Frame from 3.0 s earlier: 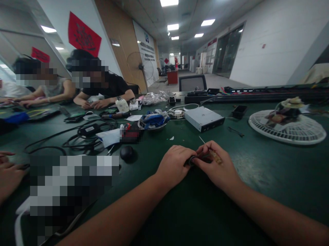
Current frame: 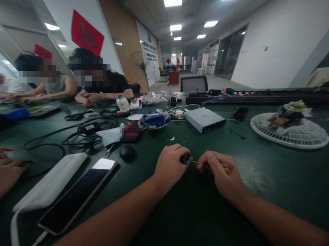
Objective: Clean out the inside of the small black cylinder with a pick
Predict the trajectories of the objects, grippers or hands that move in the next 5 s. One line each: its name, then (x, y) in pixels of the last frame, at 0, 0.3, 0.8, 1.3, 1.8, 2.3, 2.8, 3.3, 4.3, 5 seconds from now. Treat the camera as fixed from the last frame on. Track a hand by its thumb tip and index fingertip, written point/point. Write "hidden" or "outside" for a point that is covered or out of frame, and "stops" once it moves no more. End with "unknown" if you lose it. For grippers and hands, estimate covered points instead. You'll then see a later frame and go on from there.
metal pick with amber handle: (212, 165) (212, 164) (212, 160) (215, 156) (204, 160) (214, 156) (213, 146) (210, 166) (214, 164) (213, 165)
small dark round cap: hidden hidden hidden (186, 175) (190, 168) (194, 161) (198, 156) hidden hidden hidden
left hand: (190, 158)/(191, 156) (190, 156)/(190, 154) (190, 159)/(192, 158) (181, 156)/(188, 151) (185, 155)/(185, 154) (193, 163)/(191, 162) (191, 160)/(191, 159) (186, 154)/(186, 151) (191, 158)/(191, 157) (191, 158)/(191, 156)
right hand: (206, 152)/(201, 168) (207, 150)/(201, 167) (208, 151)/(198, 164) (204, 150)/(198, 155) (193, 170)/(200, 168) (198, 162)/(208, 162) (201, 152)/(202, 152) (210, 156)/(196, 169) (208, 156)/(208, 175) (206, 153)/(206, 173)

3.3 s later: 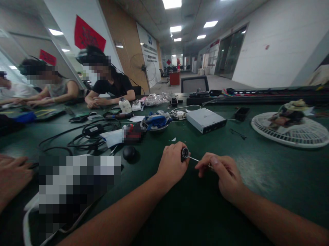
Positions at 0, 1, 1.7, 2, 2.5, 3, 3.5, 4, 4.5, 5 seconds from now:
small black cylinder: (185, 153) (187, 159) (186, 158) (187, 158) (186, 160) (185, 159) (187, 158) (183, 155) (190, 157) (189, 162)
metal pick with amber handle: (209, 165) (213, 163) (213, 164) (214, 163) (211, 167) (210, 171) (213, 169) (202, 163) (214, 153) (211, 156)
small dark round cap: hidden hidden hidden hidden hidden hidden (192, 168) (193, 162) (194, 156) (192, 161)
left hand: (187, 154)/(186, 151) (191, 158)/(192, 157) (192, 158)/(191, 155) (192, 159)/(192, 157) (192, 159)/(191, 158) (190, 158)/(190, 158) (182, 158)/(188, 155) (185, 156)/(185, 153) (196, 162)/(196, 156) (194, 164)/(197, 161)
right hand: (210, 156)/(196, 169) (207, 155)/(207, 175) (206, 153)/(206, 172) (210, 152)/(209, 171) (204, 155)/(205, 175) (199, 161)/(203, 182) (203, 161)/(209, 183) (195, 168)/(195, 168) (197, 158)/(207, 159) (195, 160)/(204, 159)

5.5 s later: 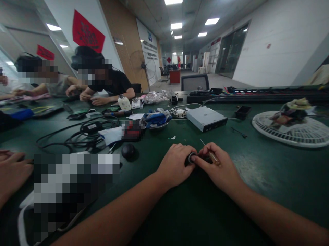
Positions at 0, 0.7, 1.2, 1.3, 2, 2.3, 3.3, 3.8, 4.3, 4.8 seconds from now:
small black cylinder: (190, 159) (188, 154) (188, 159) (186, 156) (187, 160) (186, 159) (205, 196) (201, 180) (182, 154) (186, 158)
metal pick with amber handle: (211, 153) (214, 158) (215, 160) (214, 160) (213, 161) (212, 166) (220, 149) (214, 150) (202, 162) (214, 153)
small dark round cap: (192, 158) hidden hidden hidden hidden hidden hidden hidden (190, 165) (196, 158)
left hand: (193, 163)/(196, 159) (191, 158)/(191, 154) (194, 160)/(193, 155) (193, 159)/(191, 154) (192, 160)/(190, 159) (192, 159)/(188, 158) (217, 205)/(223, 186) (207, 185)/(205, 176) (185, 153)/(187, 153) (191, 159)/(187, 161)
right hand: (194, 159)/(201, 157) (211, 150)/(198, 159) (213, 146)/(202, 160) (211, 147)/(202, 162) (208, 150)/(201, 165) (205, 153)/(201, 170) (212, 140)/(209, 150) (204, 146)/(203, 154) (193, 167)/(196, 168) (199, 154)/(207, 156)

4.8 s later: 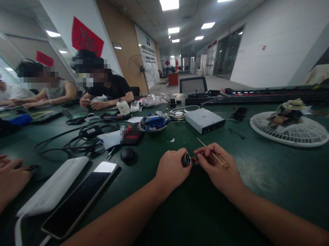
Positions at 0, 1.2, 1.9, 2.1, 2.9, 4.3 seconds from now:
small black cylinder: (186, 160) (190, 166) (186, 160) (185, 157) (187, 160) (188, 159)
metal pick with amber handle: (213, 154) (214, 159) (210, 156) (214, 164) stops
small dark round cap: (195, 159) (193, 166) hidden hidden hidden hidden
left hand: (190, 160)/(187, 163) (193, 166)/(193, 165) (189, 159)/(187, 159) (188, 157)/(186, 158) (192, 160)/(188, 161) (192, 162)/(189, 162)
right hand: (198, 155)/(207, 157) (194, 163)/(206, 163) (212, 151)/(197, 151) (219, 154)/(200, 168) (212, 152)/(199, 165) (210, 154)/(197, 168)

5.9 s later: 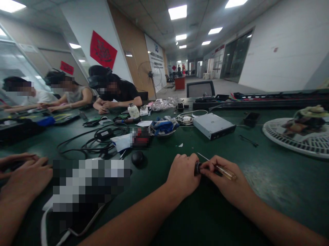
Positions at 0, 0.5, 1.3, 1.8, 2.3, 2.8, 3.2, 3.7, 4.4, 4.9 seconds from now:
small black cylinder: (197, 168) (199, 168) (200, 169) (200, 165) (194, 159) (200, 166) (202, 168) (193, 159) (196, 161) (197, 165)
metal pick with amber handle: (218, 167) (219, 169) (218, 173) (221, 161) (214, 168) (223, 165) (224, 162) (228, 168) (225, 168) (224, 170)
left hand: (199, 170)/(197, 167) (197, 172)/(200, 170) (198, 171)/(201, 168) (196, 167)/(200, 164) (189, 164)/(194, 160) (199, 167)/(205, 164) (201, 172)/(208, 169) (198, 161)/(195, 160) (201, 164)/(199, 163) (199, 164)/(198, 164)
right hand: (204, 169)/(212, 172) (205, 172)/(212, 178) (208, 173)/(212, 179) (212, 166)/(215, 167) (205, 173)/(210, 175) (206, 167)/(218, 170) (206, 167)/(215, 167) (233, 158)/(212, 170) (220, 156)/(210, 170) (220, 158)/(210, 171)

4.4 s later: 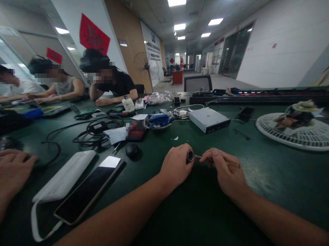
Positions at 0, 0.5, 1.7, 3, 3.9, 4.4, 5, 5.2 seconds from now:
small black cylinder: (190, 156) (190, 159) (190, 157) (187, 156) (192, 158) (192, 163) (186, 154) (189, 160)
metal pick with amber handle: (217, 161) (215, 163) (216, 161) (204, 158) (216, 154) (214, 151) (217, 160) (214, 160)
left hand: (194, 158)/(192, 157) (192, 159)/(192, 158) (194, 158)/(192, 158) (187, 157)/(188, 157) (195, 161)/(196, 157) (198, 163)/(201, 161) (188, 156)/(191, 154) (192, 160)/(195, 159)
right hand: (212, 150)/(202, 163) (212, 151)/(202, 164) (211, 150)/(203, 164) (198, 165)/(198, 163) (200, 158)/(212, 160) (198, 160)/(208, 158) (220, 147)/(203, 162) (209, 150)/(199, 163)

